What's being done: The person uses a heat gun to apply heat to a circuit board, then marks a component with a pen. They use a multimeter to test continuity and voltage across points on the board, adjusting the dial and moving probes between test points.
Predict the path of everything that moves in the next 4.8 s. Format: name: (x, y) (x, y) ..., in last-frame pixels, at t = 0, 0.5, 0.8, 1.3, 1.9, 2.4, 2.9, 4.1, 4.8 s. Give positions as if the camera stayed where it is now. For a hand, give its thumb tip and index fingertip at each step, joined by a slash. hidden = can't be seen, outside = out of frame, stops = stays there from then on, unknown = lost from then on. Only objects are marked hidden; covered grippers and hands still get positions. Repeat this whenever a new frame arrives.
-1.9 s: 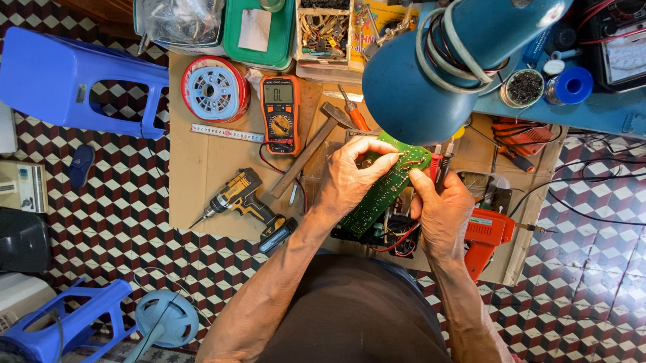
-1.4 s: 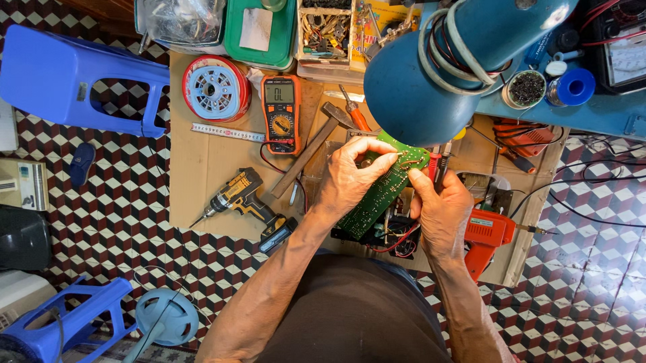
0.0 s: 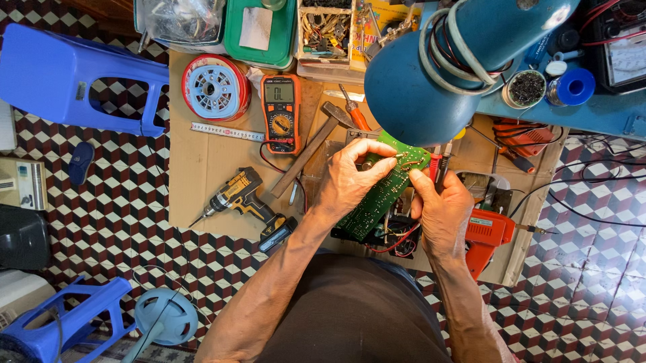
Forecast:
left hand: (392, 162)/(392, 153) (392, 160)/(391, 153) (391, 160)/(391, 154) (391, 160)/(390, 155) (392, 162)/(391, 155) (392, 162)/(390, 157) (393, 161)/(392, 156) (391, 162)/(391, 157) (353, 161)/(352, 154)

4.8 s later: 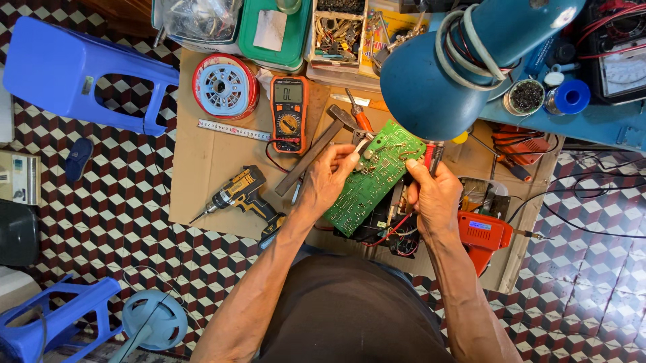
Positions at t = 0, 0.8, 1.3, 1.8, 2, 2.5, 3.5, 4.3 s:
green circuit board: (374, 178) (363, 191) (352, 184) stops
red test probe: (426, 161) (420, 180) (402, 204) (367, 219) (363, 219) (340, 229) (360, 229) (363, 219)
black test probe: (436, 161) (430, 179) (417, 202) (378, 207) (375, 203) (352, 215) (374, 220) (374, 209)
left hand: (355, 158)/(354, 152) (355, 195)/(345, 164) (310, 194)/(313, 183) outside outside (289, 153)/(293, 156) (326, 182)/(335, 172) (324, 183)/(327, 174)
right hand: (411, 162)/(408, 166) (411, 181)/(405, 179) (407, 207)/(396, 209) (369, 211)/(361, 212) (364, 210)/(356, 208) (342, 221)/(335, 217) (361, 222)/(352, 225) (368, 215)/(358, 218)

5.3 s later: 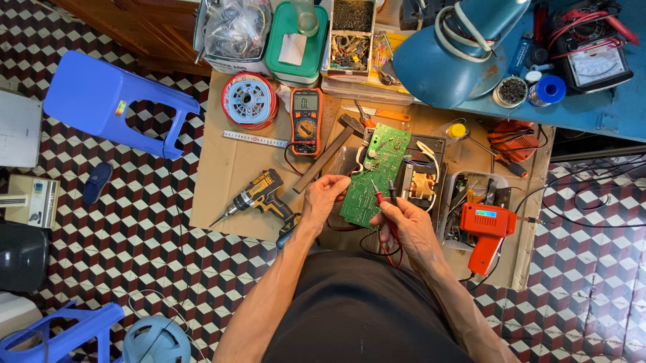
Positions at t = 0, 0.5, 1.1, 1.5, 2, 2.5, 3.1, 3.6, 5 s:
red test probe: (385, 208) (385, 208) (377, 211) (366, 212) (370, 207) (382, 205) (387, 201) (387, 204) (374, 205)
black test probe: (394, 198) (394, 198) (385, 201) (375, 201) (379, 198) (393, 193) (397, 191) (399, 193) (383, 195)
left hand: (346, 181)/(347, 181) (347, 183)/(346, 184) (347, 186)/(350, 184) (347, 188)/(349, 187) (313, 155)/(312, 156) (317, 135)/(309, 141) (314, 137)/(307, 140) (316, 138)/(306, 138) (346, 184)/(350, 187)
right hand: (388, 203)/(378, 209) (387, 203)/(377, 208) (378, 206)/(369, 204) (367, 207)/(359, 208) (371, 205)/(364, 203) (383, 199)/(377, 199) (388, 197)/(382, 197) (389, 199)/(383, 198) (376, 199)/(369, 202)

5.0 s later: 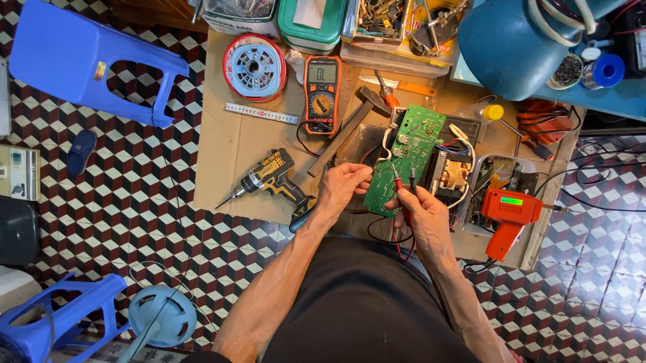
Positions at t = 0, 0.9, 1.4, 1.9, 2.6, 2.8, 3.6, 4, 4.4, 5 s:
red test probe: (402, 196) (389, 194) (390, 194) (390, 192) (396, 199) (396, 196) (404, 203) (399, 203) (410, 207) (407, 203)
black test probe: (413, 186) (401, 186) (400, 187) (400, 186) (453, 133) (446, 128) (477, 164) (468, 166) (485, 167) (456, 137)
left hand: (368, 169)/(370, 170) (368, 171)/(371, 171) (370, 170)/(375, 169) (371, 168)/(376, 168) (374, 172)/(376, 173) (376, 172)/(378, 174) (383, 180)/(382, 180) (379, 179)/(378, 178) (392, 179)/(391, 181) (393, 176)/(388, 177)
right hand: (405, 191)/(396, 191) (393, 192)/(384, 188) (393, 193)/(384, 189) (393, 192)/(384, 189) (451, 135)/(454, 124) (448, 131)/(449, 122) (489, 156)/(474, 136) (459, 162)/(476, 137) (472, 154)/(480, 143) (436, 127)/(442, 122)

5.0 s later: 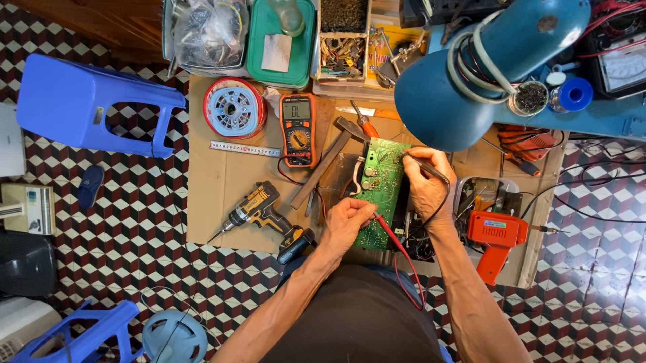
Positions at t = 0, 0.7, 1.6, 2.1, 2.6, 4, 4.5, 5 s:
black test probe: (427, 167) (425, 168) (421, 167) (417, 165) (416, 167) stops

